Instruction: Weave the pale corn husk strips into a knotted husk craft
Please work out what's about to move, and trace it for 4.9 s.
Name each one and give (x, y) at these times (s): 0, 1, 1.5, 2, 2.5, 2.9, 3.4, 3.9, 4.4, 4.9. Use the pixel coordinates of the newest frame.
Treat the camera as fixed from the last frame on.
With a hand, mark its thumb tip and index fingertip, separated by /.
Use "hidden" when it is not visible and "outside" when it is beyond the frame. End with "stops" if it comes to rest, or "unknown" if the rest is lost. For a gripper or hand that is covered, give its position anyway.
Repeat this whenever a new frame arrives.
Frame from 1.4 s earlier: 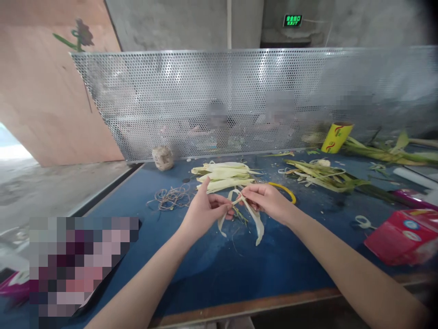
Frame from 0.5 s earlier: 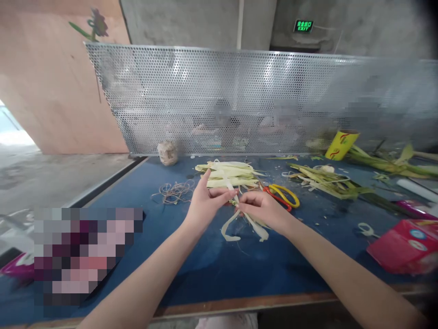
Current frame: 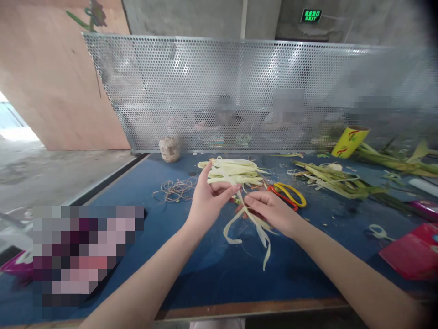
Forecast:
pale knotted corn husk strips: (244, 207) (253, 203) (253, 199) (253, 195) (254, 202) (246, 203) (251, 205) (251, 206) (253, 206) (255, 213)
left hand: (240, 187)/(213, 163) (251, 207)/(238, 177) (244, 206)/(240, 172) (239, 205)/(239, 171) (248, 208)/(241, 172) (236, 188)/(232, 174) (253, 205)/(241, 174) (252, 205)/(234, 172) (255, 206)/(239, 176) (261, 214)/(243, 179)
right hand: (240, 202)/(240, 214) (247, 198)/(245, 196) (253, 189)/(252, 189) (251, 196)/(249, 191) (250, 200)/(243, 198) (249, 204)/(246, 202) (253, 203)/(250, 200) (247, 200)/(245, 202) (249, 194)/(249, 196) (251, 200)/(245, 198)

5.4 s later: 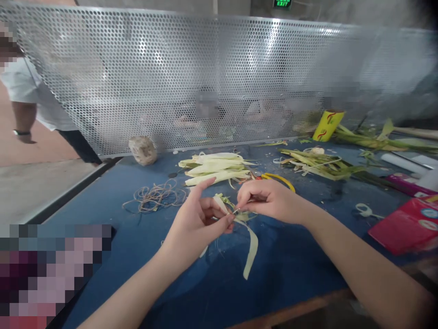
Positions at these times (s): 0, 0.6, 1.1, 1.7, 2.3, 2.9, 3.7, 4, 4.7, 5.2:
pale knotted corn husk strips: (235, 215) (231, 211) (231, 209) (229, 210) (230, 208) (229, 216) (229, 206) (230, 208) (229, 211) (228, 207)
left hand: (237, 216)/(218, 181) (230, 218)/(194, 168) (233, 219)/(192, 168) (229, 218)/(191, 169) (223, 213)/(196, 168) (230, 218)/(214, 180) (221, 206)/(204, 175) (222, 209)/(207, 177) (226, 212)/(205, 183) (222, 209)/(198, 177)
right hand: (242, 208)/(243, 212) (228, 224)/(227, 217) (228, 210)/(232, 212) (227, 215)/(226, 214) (237, 205)/(229, 209) (233, 214)/(230, 197) (235, 204)/(237, 200) (227, 215)/(227, 210) (230, 209)/(232, 209) (229, 214)/(227, 205)

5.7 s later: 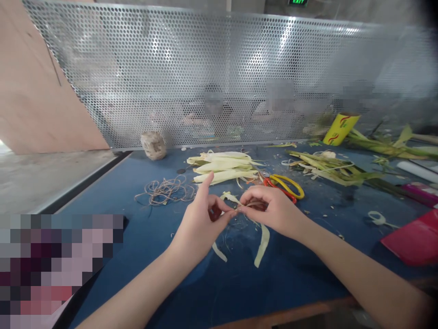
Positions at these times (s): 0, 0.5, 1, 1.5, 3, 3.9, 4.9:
pale knotted corn husk strips: (238, 207) (239, 207) (242, 195) (243, 200) (239, 205) (241, 205) (246, 208)
left hand: (234, 212)/(213, 175) (233, 212)/(222, 179) (235, 214)/(231, 182) (245, 212)/(196, 174) (239, 215)/(217, 177) (230, 210)/(218, 175) (247, 220)/(229, 181)
right hand: (240, 210)/(241, 210) (239, 206)/(240, 211) (246, 190)/(247, 194) (240, 200)/(235, 195) (245, 193)/(237, 196) (238, 210)/(238, 211) (243, 204)/(240, 206)

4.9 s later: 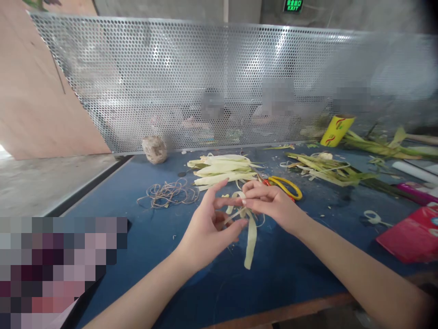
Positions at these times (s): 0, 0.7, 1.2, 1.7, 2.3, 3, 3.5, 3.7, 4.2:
pale knotted corn husk strips: (245, 208) (245, 213) (243, 212) (239, 214) (225, 215) (234, 202) (232, 202) (233, 203) (238, 205)
left hand: (246, 220)/(228, 183) (250, 216)/(229, 180) (246, 211)/(227, 181) (241, 217)/(228, 189) (228, 198)/(214, 175) (228, 201)/(216, 172) (229, 200)/(212, 171) (232, 203)/(214, 172) (236, 209)/(220, 177)
right hand: (242, 205)/(239, 207) (240, 210)/(234, 213) (238, 205)/(229, 202) (245, 197)/(232, 198) (229, 230)/(223, 233) (241, 204)/(239, 206) (241, 193)/(241, 199) (240, 196)/(242, 201) (240, 198)/(244, 205)

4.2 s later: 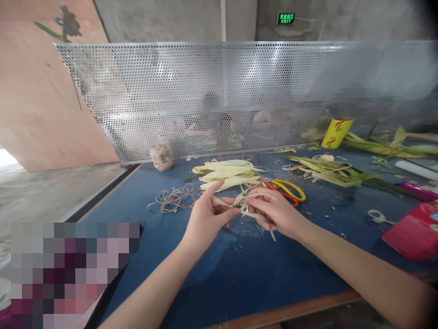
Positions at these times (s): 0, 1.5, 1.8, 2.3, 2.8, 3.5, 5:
pale knotted corn husk strips: (244, 207) (242, 212) (242, 213) (244, 212) (241, 211) (238, 213) (245, 226)
left hand: (242, 210)/(225, 181) (238, 216)/(222, 180) (240, 217)/(218, 179) (244, 221)/(214, 180) (250, 218)/(220, 186) (244, 226)/(222, 183) (245, 207)/(223, 189)
right hand: (246, 199)/(250, 206) (250, 216)/(234, 209) (249, 216)/(236, 208) (243, 208)/(246, 210) (241, 210)/(246, 215) (244, 220)/(237, 206) (244, 214)/(240, 202)

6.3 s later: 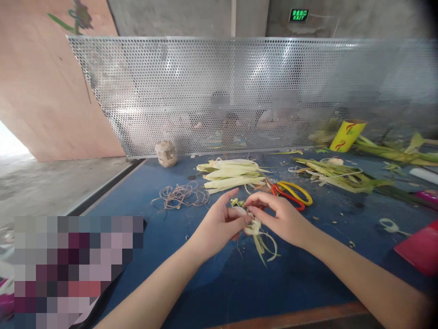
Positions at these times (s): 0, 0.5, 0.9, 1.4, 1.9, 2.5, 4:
pale knotted corn husk strips: (253, 225) (254, 224) (255, 221) (250, 224) (250, 221) (249, 222) (246, 217)
left hand: (254, 216)/(240, 190) (254, 222)/(240, 186) (250, 222)/(231, 184) (248, 218)/(233, 184) (247, 216)/(232, 184) (247, 217)/(235, 185) (248, 208)/(238, 190)
right hand: (251, 210)/(246, 209) (249, 211)/(243, 202) (271, 191)/(269, 179) (254, 217)/(252, 219) (261, 217)/(254, 217) (253, 222)/(249, 219) (251, 213)/(245, 204)

